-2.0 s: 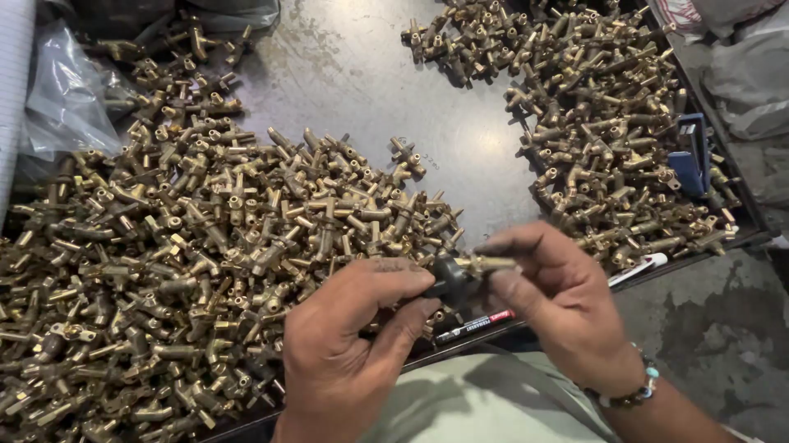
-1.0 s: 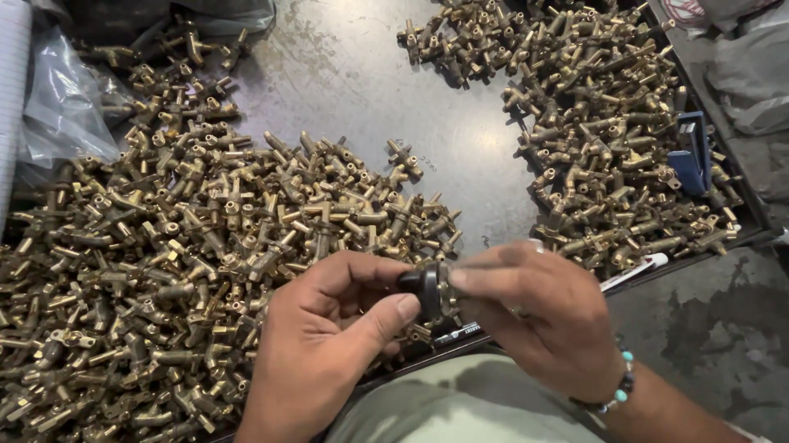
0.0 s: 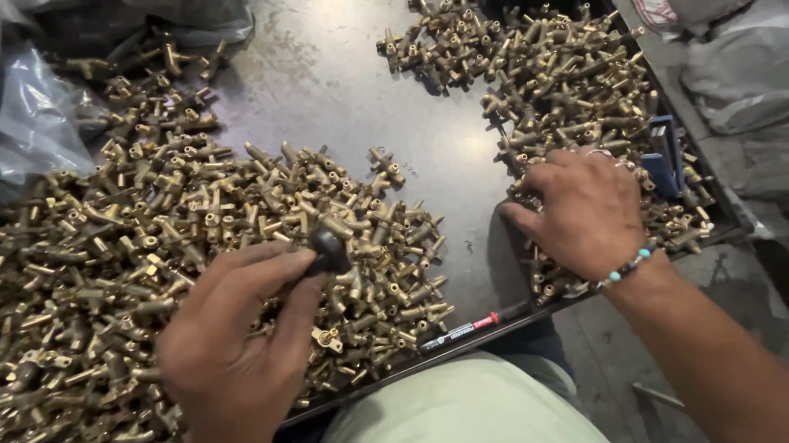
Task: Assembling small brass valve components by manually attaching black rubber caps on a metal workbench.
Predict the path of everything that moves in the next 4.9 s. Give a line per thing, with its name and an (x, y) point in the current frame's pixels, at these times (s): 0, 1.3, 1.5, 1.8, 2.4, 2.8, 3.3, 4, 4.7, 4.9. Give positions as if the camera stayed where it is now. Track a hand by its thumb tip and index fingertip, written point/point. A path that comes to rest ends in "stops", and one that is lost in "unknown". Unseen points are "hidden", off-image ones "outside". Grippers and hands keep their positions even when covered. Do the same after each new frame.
black round knob cap: (327, 251) (364, 237) (360, 251) (335, 281) (325, 238) (347, 238) (418, 256) (454, 245) (455, 278) (418, 298)
small brass valve: hidden (404, 228) (386, 244) (374, 266) (431, 208) hidden hidden hidden hidden hidden
small brass valve: hidden hidden hidden hidden hidden hidden (510, 220) (491, 241) (478, 275) (460, 283)
left hand: (311, 269)/(294, 250) (351, 259)/(335, 235) (354, 276)/(342, 249) (309, 275)/(314, 256) (323, 268)/(315, 245) (332, 258)/(324, 231) (395, 277)/(389, 245) (427, 264)/(425, 233) (415, 298)/(432, 276) (397, 308)/(405, 286)
right hand: (511, 209)/(540, 190) (421, 238)/(411, 217) (404, 255)/(393, 236) (403, 273)/(389, 265) (449, 225)/(437, 188) (541, 184)/(528, 173) (539, 219)/(536, 208) (514, 255)/(501, 232) (489, 285)/(475, 266) (483, 291)/(470, 280)

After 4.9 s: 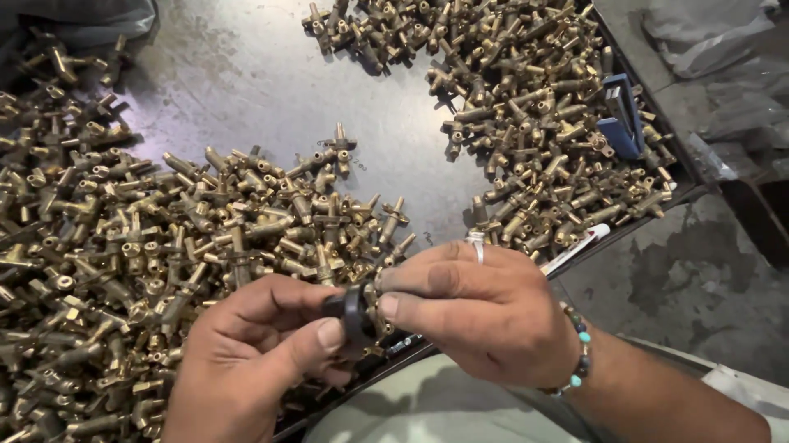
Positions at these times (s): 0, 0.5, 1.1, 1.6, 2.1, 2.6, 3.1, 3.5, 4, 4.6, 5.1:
black round knob cap: (354, 316) (293, 282) (224, 266) (345, 272) (361, 288) (366, 293) (368, 319) (377, 293) (376, 292) (381, 321) (390, 294)
small brass valve: (380, 305) (381, 240) hidden hidden hidden hidden hidden hidden hidden hidden hidden
small brass valve: hidden hidden hidden (397, 245) (386, 281) (400, 283) (388, 306) (413, 278) (412, 281) (399, 310) (424, 281)
left hand: (331, 331)/(339, 306) (277, 312)/(256, 290) (214, 296)/(190, 275) (332, 298)/(312, 271) (336, 304)/(332, 279) (347, 314)/(337, 282) (345, 324)/(350, 311) (358, 314)/(345, 281) (348, 311)/(354, 292) (358, 331)/(363, 312) (370, 313)/(363, 285)
right hand: (407, 309)/(389, 302) (406, 247)/(386, 225) (460, 142)/(452, 145) (426, 253)/(423, 226) (412, 294)/(403, 274) (410, 294)/(403, 275) (411, 311)/(393, 300) (423, 291)/(410, 267) (422, 282)/(408, 280) (424, 314)/(413, 296) (430, 298)/(419, 272)

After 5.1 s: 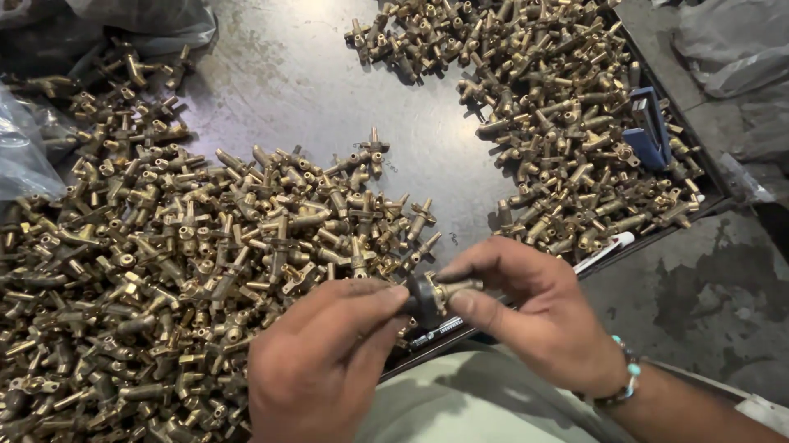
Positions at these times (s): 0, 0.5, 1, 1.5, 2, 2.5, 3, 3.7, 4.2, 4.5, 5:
black round knob cap: (420, 299) (317, 273) (299, 267) (423, 302) (229, 382) (153, 409) (128, 408) (155, 385) (197, 367) (331, 341) (366, 339)
small brass valve: (452, 289) (462, 227) hidden hidden hidden hidden hidden hidden hidden hidden hidden
large heap of brass valves: (158, 281) (158, 281) (158, 281) (158, 281) (92, 317) (51, 321) (124, 277) stops
handful of brass valves: hidden hidden hidden hidden hidden hidden hidden hidden (550, 146) (524, 148) (457, 221)
left hand: (400, 317)/(395, 290) (308, 300)/(288, 284) (288, 292)/(268, 276) (414, 321)/(400, 301) (242, 386)/(210, 399) (169, 420)/(141, 432) (137, 418)/(98, 429) (158, 399)/(135, 409) (209, 377)/(182, 383) (326, 354)/(308, 356) (359, 356)/(350, 347)
right hand: (458, 305)/(448, 280) (474, 236)/(462, 222) (505, 221)/(526, 152) (397, 278)/(407, 164) (323, 367)/(280, 221) (213, 405)/(167, 252) (299, 425)/(211, 259) (278, 227)/(300, 118) (482, 175)/(499, 107) (486, 177)/(497, 127) (442, 290)/(424, 242)

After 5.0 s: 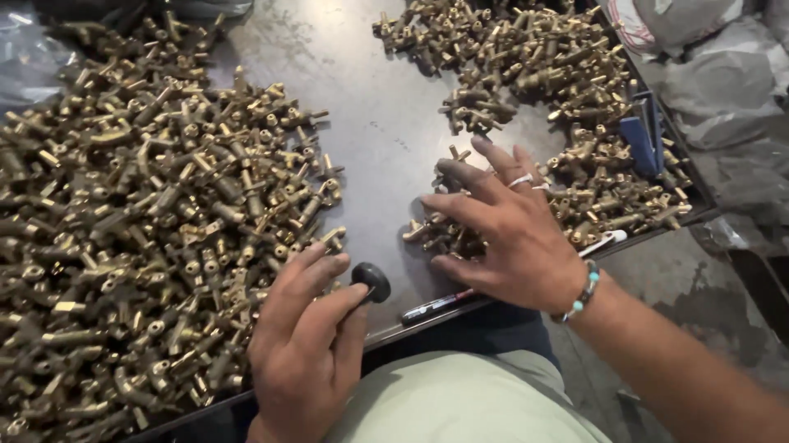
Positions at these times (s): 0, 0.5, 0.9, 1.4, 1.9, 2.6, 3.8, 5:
black round knob cap: (370, 283) (367, 288) (379, 288) (387, 243) (383, 239) (382, 250) (370, 214) (274, 186)
small brass valve: hidden hidden (419, 215) (430, 218) (418, 247) (415, 244) hidden hidden
small brass valve: hidden hidden hidden hidden hidden hidden (436, 190) (388, 176)
left hand: (360, 300)/(355, 285) (358, 307)/(351, 293) (367, 309)/(363, 291) (371, 265)/(359, 240) (368, 260)/(359, 234) (362, 262)/(365, 246) (345, 241)/(342, 208) (269, 212)/(250, 185)
right hand: (442, 259)/(431, 209) (403, 243)/(413, 227) (415, 214)/(411, 189) (460, 205)/(442, 223) (436, 244)/(423, 245) (415, 253)/(414, 237) (438, 200)/(443, 183) (410, 189)/(398, 157)

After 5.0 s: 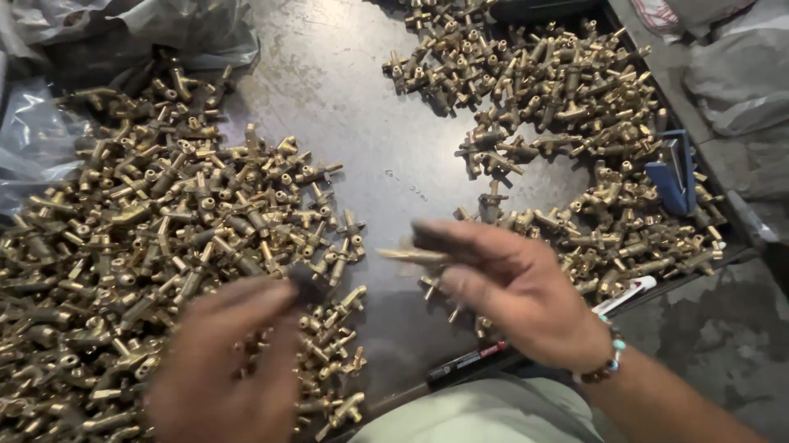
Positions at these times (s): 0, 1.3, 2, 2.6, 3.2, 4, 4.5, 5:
black round knob cap: (304, 284) (419, 314) (421, 326) (440, 313) (413, 316) (431, 357) (432, 359) (358, 351)
small brass valve: hidden (452, 310) (449, 322) (468, 300) (441, 307) (457, 335) (468, 327) hidden
left hand: (302, 309)/(282, 290) (401, 324)/(402, 305) (402, 339)/(400, 319) (415, 339)/(410, 319) (395, 335)/(386, 315) (411, 377)/(409, 355) (415, 386)/(407, 374) (330, 380)/(309, 361)
right hand: (441, 272)/(426, 231) (457, 323)/(445, 300) (457, 333)/(457, 305) (487, 291)/(458, 283) (461, 304)/(438, 295) (479, 337)/(457, 316) (492, 313)/(468, 303) (461, 317)/(437, 282)

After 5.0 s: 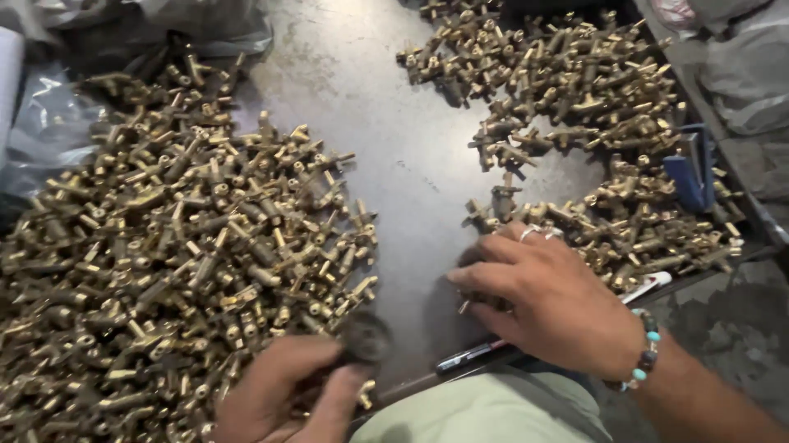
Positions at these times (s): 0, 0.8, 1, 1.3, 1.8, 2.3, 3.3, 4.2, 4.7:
black round knob cap: (364, 340) (451, 315) (451, 305) stops
small brass valve: hidden (481, 295) (480, 295) (481, 298) (485, 301) (498, 303) (489, 297) (481, 296) (478, 312)
left hand: (335, 368)/(315, 349) (435, 341)/(426, 311) (436, 323)/(428, 297) (439, 321)/(434, 296) (437, 323)/(436, 296) (437, 327)/(432, 295) (452, 325)/(446, 294) (436, 316)/(433, 287) (430, 327)/(439, 299)
right hand: (467, 308)/(444, 273) (493, 310)/(482, 285) (485, 314)/(482, 287) (479, 314)/(479, 292) (479, 313)/(477, 285) (516, 307)/(487, 290) (506, 304)/(475, 295) (483, 313)/(472, 290) (483, 320)/(472, 295)

